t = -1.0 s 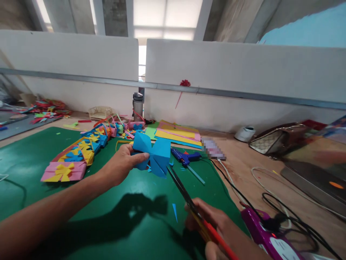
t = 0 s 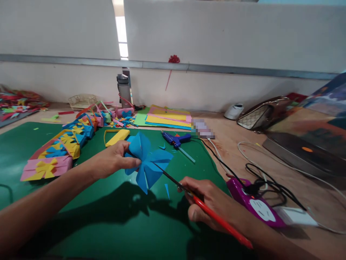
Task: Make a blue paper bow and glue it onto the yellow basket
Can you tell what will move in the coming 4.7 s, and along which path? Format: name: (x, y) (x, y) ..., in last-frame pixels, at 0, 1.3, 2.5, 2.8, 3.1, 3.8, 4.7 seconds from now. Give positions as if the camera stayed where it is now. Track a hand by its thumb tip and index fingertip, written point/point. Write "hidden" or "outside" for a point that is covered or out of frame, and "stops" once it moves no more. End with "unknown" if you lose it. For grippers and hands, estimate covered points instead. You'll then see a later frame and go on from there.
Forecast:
red and yellow scissors: (198, 201) (194, 199) (192, 196) (191, 199) stops
left hand: (142, 163)/(139, 165) (143, 164)/(140, 166) (146, 163)/(139, 166) (145, 163)/(141, 161) (146, 164)/(143, 164) (148, 166)/(144, 167) (149, 166)/(145, 164)
right hand: (183, 212)/(185, 202) (180, 210)/(185, 202) (184, 210)/(184, 200) (185, 221)/(185, 202) (182, 229)/(182, 201) (182, 209)/(187, 203) (183, 211)/(186, 203)

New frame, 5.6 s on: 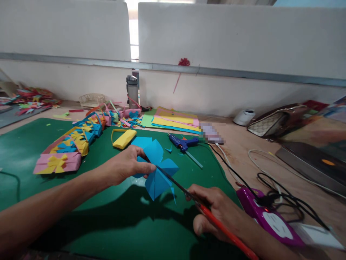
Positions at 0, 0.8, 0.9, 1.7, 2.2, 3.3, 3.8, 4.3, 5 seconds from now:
blue paper bow: (156, 168) (150, 154) (149, 153) (154, 161) (154, 162) (155, 161) (155, 161) stops
left hand: (157, 169)/(153, 167) (151, 154)/(145, 161) (149, 155)/(144, 162) (154, 162)/(153, 162) (155, 164)/(154, 163) (157, 163)/(154, 163) (157, 164)/(154, 163) (157, 162)/(152, 166) (156, 165)/(153, 168)
right hand: (189, 223)/(193, 209) (191, 223)/(197, 203) (194, 220)/(198, 204) (192, 220)/(194, 209) (190, 219)/(193, 210) (187, 216)/(195, 210) (190, 216)/(195, 210) (190, 224)/(192, 209) (188, 215)/(194, 208)

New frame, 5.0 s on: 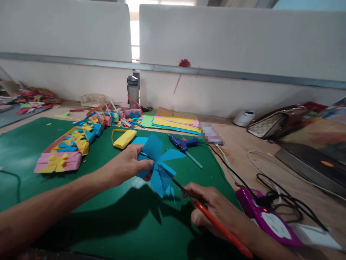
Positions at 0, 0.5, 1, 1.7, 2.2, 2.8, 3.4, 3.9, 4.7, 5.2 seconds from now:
blue paper bow: (156, 163) (157, 165) (157, 165) (157, 165) (157, 166) (157, 167) (156, 167) (156, 165) (154, 151) (162, 166)
red and yellow scissors: (198, 204) (198, 204) (198, 205) (197, 204) (196, 205) (196, 206) (195, 206) (194, 205) (187, 199) (186, 208)
left hand: (156, 164)/(153, 167) (160, 164)/(155, 165) (157, 164)/(155, 165) (157, 165)/(154, 166) (157, 165)/(155, 167) (156, 166)/(154, 167) (157, 166)/(155, 166) (156, 164)/(153, 166) (153, 150)/(152, 155) (161, 167)/(159, 171)
right hand: (188, 214)/(193, 207) (187, 213)/(194, 207) (184, 213)/(192, 208) (185, 216)/(194, 209) (184, 217)/(192, 210) (181, 217)/(191, 210) (182, 216)/(190, 209) (185, 214)/(190, 207) (183, 200)/(179, 184) (181, 192)/(178, 185)

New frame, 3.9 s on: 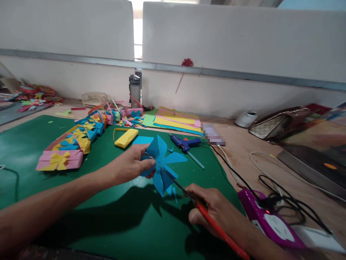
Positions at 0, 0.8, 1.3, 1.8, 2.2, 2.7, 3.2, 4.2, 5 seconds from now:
blue paper bow: (159, 165) (157, 151) (165, 166) (174, 177) (173, 180) (174, 179) (173, 178) (173, 178) (176, 175)
red and yellow scissors: (198, 206) (190, 199) (190, 209) (201, 226) stops
left hand: (159, 163)/(157, 166) (156, 150)/(155, 155) (164, 167)/(162, 171) (177, 180)/(172, 182) (178, 180)/(168, 182) (179, 179)/(172, 182) (178, 179)/(172, 178) (174, 171)/(168, 165) (187, 199)/(182, 196)
right hand: (187, 215)/(193, 208) (185, 200)/(181, 185) (183, 192)/(180, 185) (184, 185)/(184, 194) (186, 186)/(188, 196) (184, 188)/(190, 197) (184, 188)/(184, 195) (180, 186)/(186, 194) (186, 191)/(181, 195)

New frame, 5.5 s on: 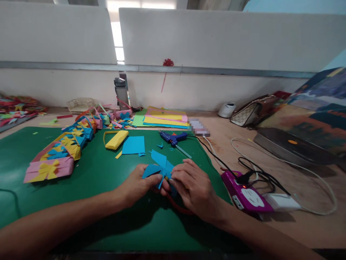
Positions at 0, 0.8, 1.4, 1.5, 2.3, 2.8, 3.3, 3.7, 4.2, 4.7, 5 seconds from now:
blue paper bow: (162, 171) (164, 174) (163, 172) (163, 171) (166, 176) (171, 174) (174, 166) (167, 177) stops
left hand: (168, 175)/(169, 186) (168, 178)/(168, 189) (167, 175)/(166, 189) (165, 174)/(165, 186) (166, 173)/(167, 189) (167, 173)/(162, 167) (170, 182)/(168, 177) (166, 170)/(168, 184) (166, 171)/(165, 186) (166, 171)/(163, 185) (165, 172)/(163, 184)
right hand: (173, 176)/(171, 183) (176, 169)/(178, 176) (179, 164)/(178, 166) (174, 174)/(174, 170) (176, 173)/(172, 178) (172, 171)/(178, 182) (176, 169)/(172, 174) (168, 179)/(172, 185) (172, 173)/(179, 183) stops

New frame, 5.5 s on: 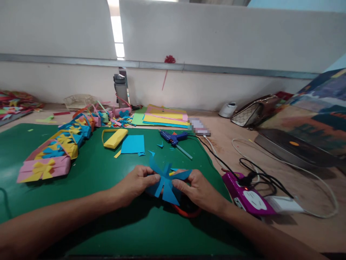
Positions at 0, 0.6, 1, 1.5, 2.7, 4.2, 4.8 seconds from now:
blue paper bow: (165, 181) (163, 177) (167, 176) (155, 160) (124, 138) (132, 154) (144, 167)
red and yellow scissors: (183, 205) (183, 205) (183, 205) (176, 194) (168, 167) (155, 157) (150, 149)
left hand: (165, 174)/(161, 184) (162, 168)/(157, 180) (165, 171)/(161, 177) (156, 158)/(153, 162) (127, 140)/(123, 143) (133, 155)/(131, 157) (144, 163)/(142, 167)
right hand: (170, 179)/(174, 190) (171, 176)/(181, 187) (172, 174)/(174, 182) (170, 184)/(173, 184) (168, 168)/(169, 149) (154, 160)/(154, 149) (153, 161)/(153, 163)

